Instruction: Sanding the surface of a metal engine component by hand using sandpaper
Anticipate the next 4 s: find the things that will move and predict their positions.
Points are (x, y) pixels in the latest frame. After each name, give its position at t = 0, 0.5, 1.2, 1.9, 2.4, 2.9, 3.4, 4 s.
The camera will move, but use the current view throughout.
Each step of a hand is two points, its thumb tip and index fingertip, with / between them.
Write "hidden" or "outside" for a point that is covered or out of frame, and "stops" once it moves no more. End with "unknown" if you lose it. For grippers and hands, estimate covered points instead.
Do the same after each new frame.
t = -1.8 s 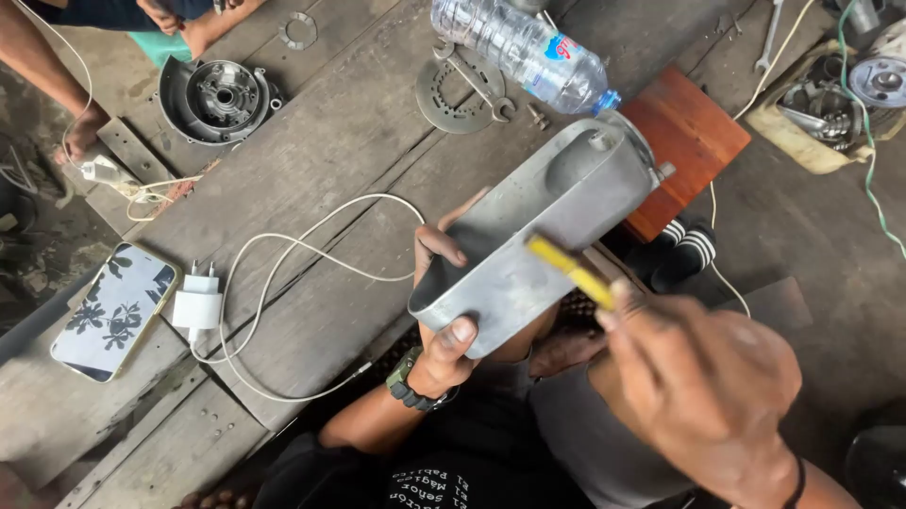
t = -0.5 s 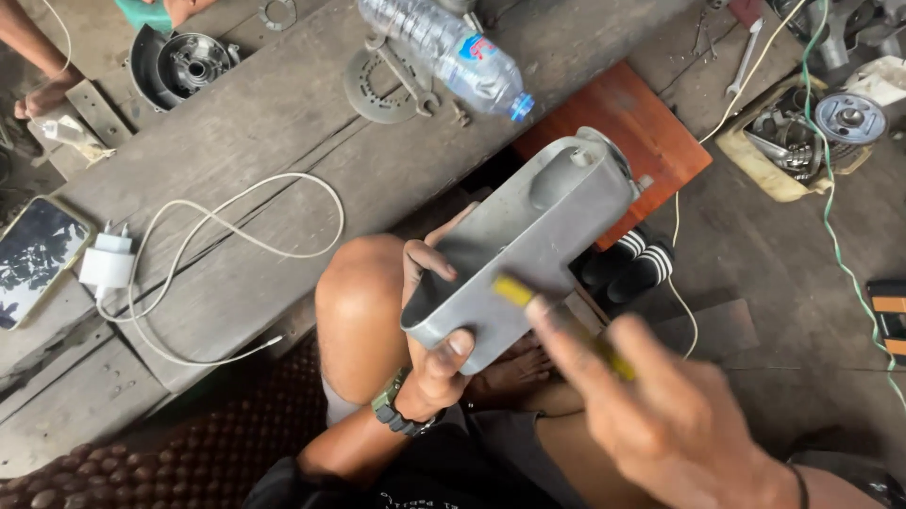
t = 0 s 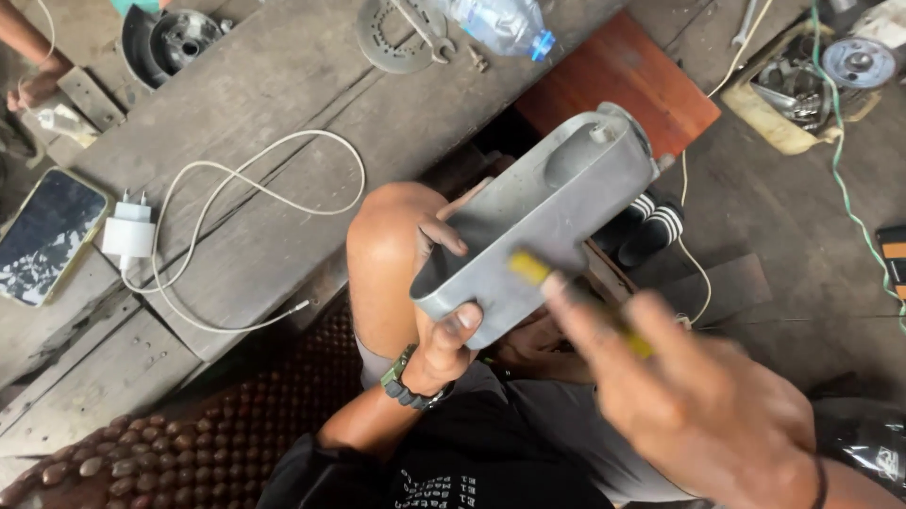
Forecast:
gray metal engine cover: (535, 223) (548, 241) (516, 222) (401, 141) (435, 96) (445, 107) (448, 114) (439, 106)
yellow-handled wire brush: (563, 291) (570, 310) (571, 253) (554, 78) (527, 51) (516, 61) (521, 59) (495, 90)
left hand: (472, 316)/(463, 255) (480, 334)/(472, 274) (433, 311)/(437, 260) (300, 191)/(338, 178) (370, 117)/(386, 105) (399, 126)/(389, 149) (414, 155)/(394, 171) (415, 165)/(393, 164)
right hand: (637, 346)/(581, 281) (596, 354)/(567, 299) (615, 289)/(596, 266) (497, 110)/(522, 29) (486, 95)/(512, 38) (494, 106)/(504, 46) (506, 104)/(512, 45) (525, 94)/(508, 75)

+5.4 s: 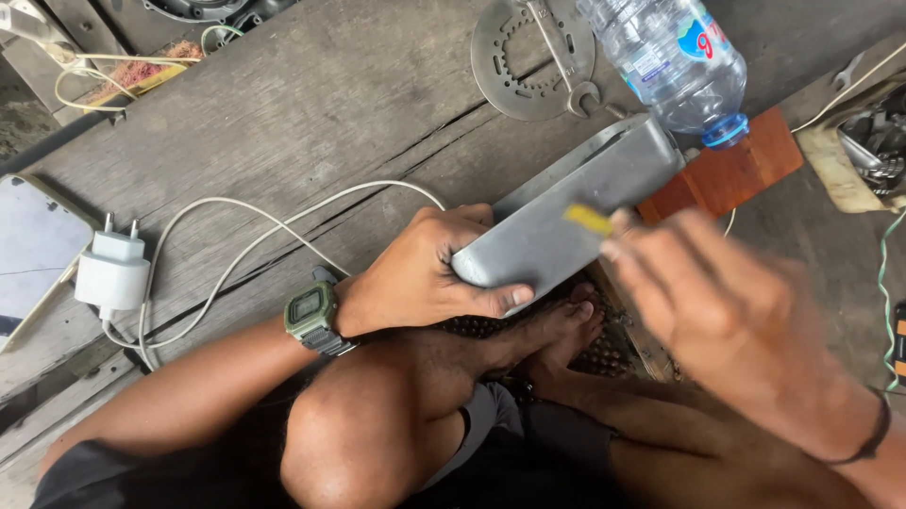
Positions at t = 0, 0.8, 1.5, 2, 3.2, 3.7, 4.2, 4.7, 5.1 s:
yellow-handled wire brush: (597, 223) (574, 249) (596, 225) (558, 257) (554, 250) (555, 250) (603, 204) (572, 239) (613, 206)
left hand: (522, 302)/(484, 287) (518, 327)/(512, 280) (520, 331)/(501, 292) (520, 330)/(507, 290) (517, 325)/(504, 290) (516, 322)/(494, 291) stops
right hand: (630, 256)/(627, 235) (600, 270)/(605, 257) (629, 235)/(631, 225) (593, 276)/(580, 259) (590, 274)/(582, 253) (592, 272)/(575, 257) (628, 222)/(647, 224) (601, 260)/(611, 252) (638, 233)/(654, 227)

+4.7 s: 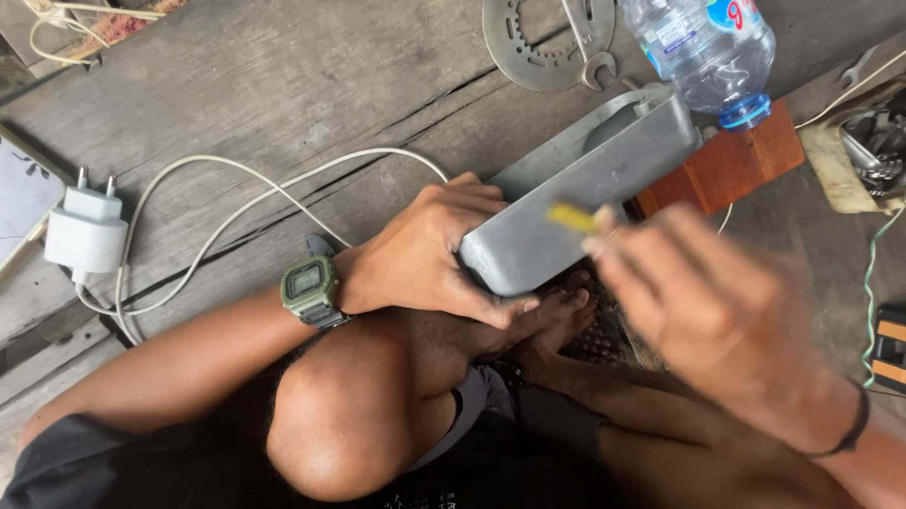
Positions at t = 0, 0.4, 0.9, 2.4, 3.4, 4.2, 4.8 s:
gray metal engine cover: (578, 191) (576, 194) (575, 193) (574, 191) (574, 196) (572, 192) (564, 203)
yellow-handled wire brush: (580, 221) (626, 187) (603, 194) (611, 185) (597, 207) (562, 238) hidden
right hand: (609, 243)/(621, 236) (649, 217)/(667, 211) (630, 227)/(635, 212) (642, 221)/(645, 200) (625, 240)/(629, 226) (597, 266)/(582, 237) unknown

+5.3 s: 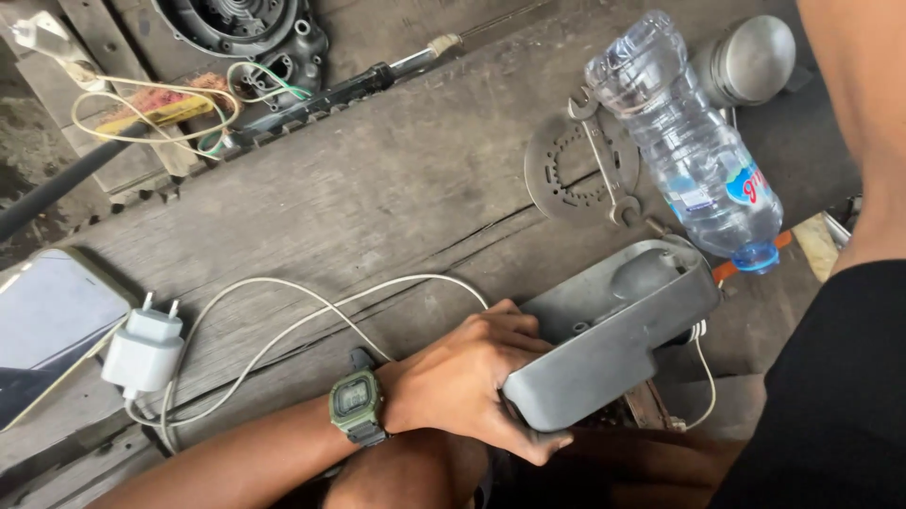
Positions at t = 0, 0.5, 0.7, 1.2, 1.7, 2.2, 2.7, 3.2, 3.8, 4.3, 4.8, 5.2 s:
gray metal engine cover: (609, 334) (600, 329) (598, 321) (595, 321) (595, 315) (598, 317) (597, 315) (601, 319) (602, 312) (605, 318) (602, 314) (603, 306)
yellow-handled wire brush: hidden hidden (638, 338) (667, 291) (575, 352) (617, 306) (639, 302) (588, 345) (577, 364) (635, 314) (652, 294) (600, 347)
left hand: (557, 438)/(534, 402) (548, 431)/(548, 394) (541, 423)/(519, 388) (545, 426)/(517, 388) (544, 418)/(522, 385) (545, 419)/(524, 384) (548, 416)/(523, 382) (547, 423)/(530, 386) (548, 414)/(530, 379) (549, 420)/(525, 387) (549, 410)/(530, 375) (548, 413)/(522, 381)

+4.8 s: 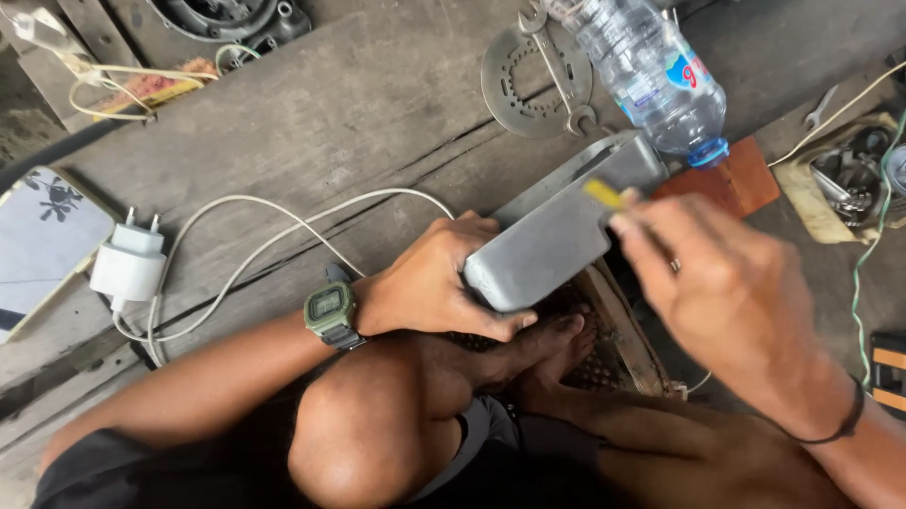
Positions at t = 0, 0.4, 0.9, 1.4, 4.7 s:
gray metal engine cover: (563, 223) (563, 214) (560, 221) (562, 225) (559, 187)
yellow-handled wire brush: (610, 198) (563, 252) (593, 228) (609, 214) hidden
left hand: (519, 322)/(500, 289) (517, 323)/(490, 293) (513, 327)/(483, 294) (514, 326)/(484, 294) (526, 265)/(537, 154)
right hand: (633, 224)/(637, 212) (599, 286)/(589, 265) (629, 264)/(631, 251) (637, 240)/(645, 227) outside

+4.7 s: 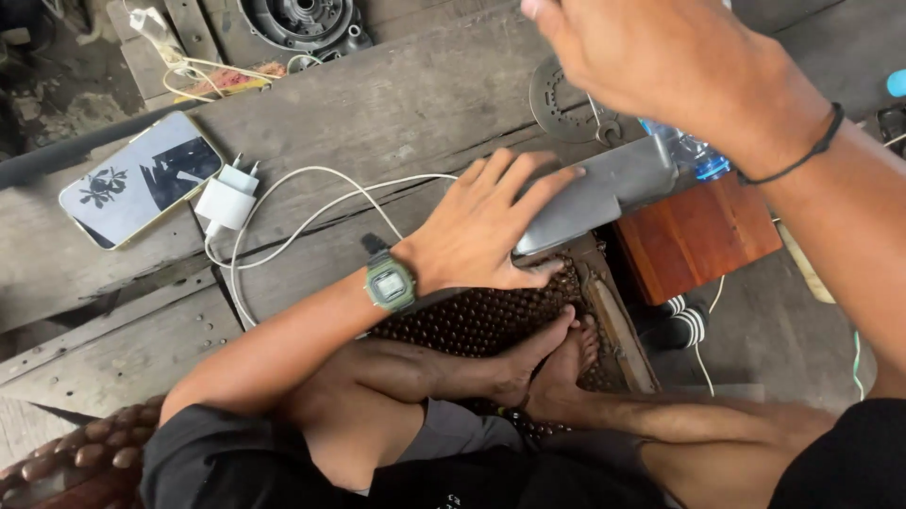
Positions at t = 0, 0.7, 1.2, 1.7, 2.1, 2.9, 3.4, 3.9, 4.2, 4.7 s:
gray metal engine cover: (595, 195) (591, 224) (588, 231) (597, 212) (594, 218) (595, 221) (596, 220) (594, 221) stops
yellow-handled wire brush: hidden (663, 185) (669, 175) (814, 151) (644, 221) (581, 266) (592, 256) (590, 254) (583, 253) (602, 221)
left hand: (559, 262)/(579, 165) (545, 286)/(557, 207) (554, 301)/(558, 228) (549, 294)/(565, 220) (554, 303)/(551, 175) (561, 310)/(533, 223) (558, 318)/(538, 219) (559, 314)/(547, 246) (558, 307)/(543, 257) (553, 308)/(537, 258)
right hand: (537, 13)/(562, 18) (670, 206)/(680, 177) (672, 192)/(682, 167) (812, 90)/(781, 61) (658, 241)/(659, 215) (623, 277)/(617, 264) (632, 270)/(639, 266) (627, 274)/(627, 256) (621, 262)/(622, 249) (626, 251)/(625, 237)

